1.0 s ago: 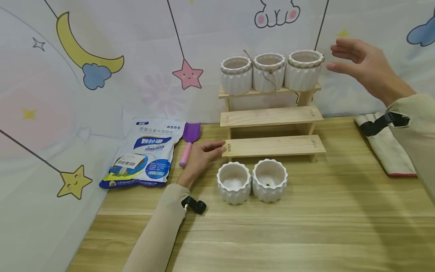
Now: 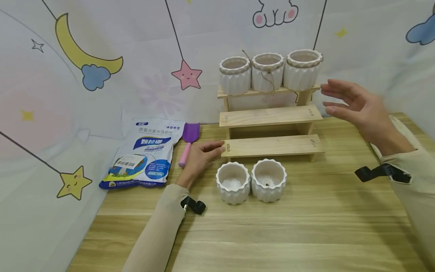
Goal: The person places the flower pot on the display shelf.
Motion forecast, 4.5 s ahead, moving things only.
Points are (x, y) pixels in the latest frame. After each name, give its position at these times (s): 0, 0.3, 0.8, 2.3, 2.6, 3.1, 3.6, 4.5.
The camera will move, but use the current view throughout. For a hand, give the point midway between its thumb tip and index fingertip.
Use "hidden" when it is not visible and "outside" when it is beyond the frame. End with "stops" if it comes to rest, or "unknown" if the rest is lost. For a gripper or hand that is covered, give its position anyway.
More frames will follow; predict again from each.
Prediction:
right hand: (322, 98) (310, 113) (295, 130) (268, 169) stops

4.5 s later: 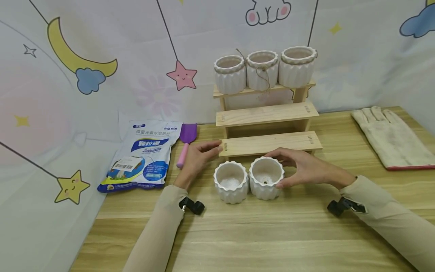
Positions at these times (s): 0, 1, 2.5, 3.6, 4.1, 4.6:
white ribbed ceramic flower pot: (266, 178) (267, 176) (261, 127) (256, 109) (254, 107) (251, 106)
right hand: (266, 171) (266, 168) (263, 119) (255, 102) (253, 100) (249, 100)

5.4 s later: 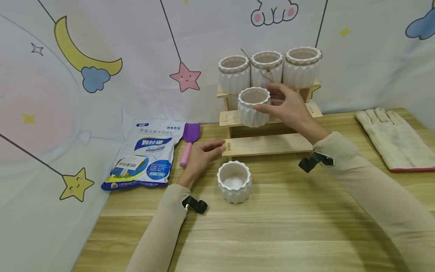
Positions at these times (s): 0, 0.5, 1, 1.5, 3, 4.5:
right hand: (257, 98) (266, 101) (263, 117) (250, 144) (236, 174) (235, 175)

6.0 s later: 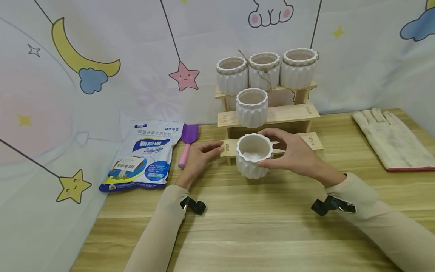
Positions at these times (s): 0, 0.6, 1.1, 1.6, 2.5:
white ribbed ceramic flower pot: (254, 156) (274, 132) (288, 114) (288, 106) (286, 105)
right hand: (254, 149) (274, 127) (288, 108) (286, 100) (285, 97)

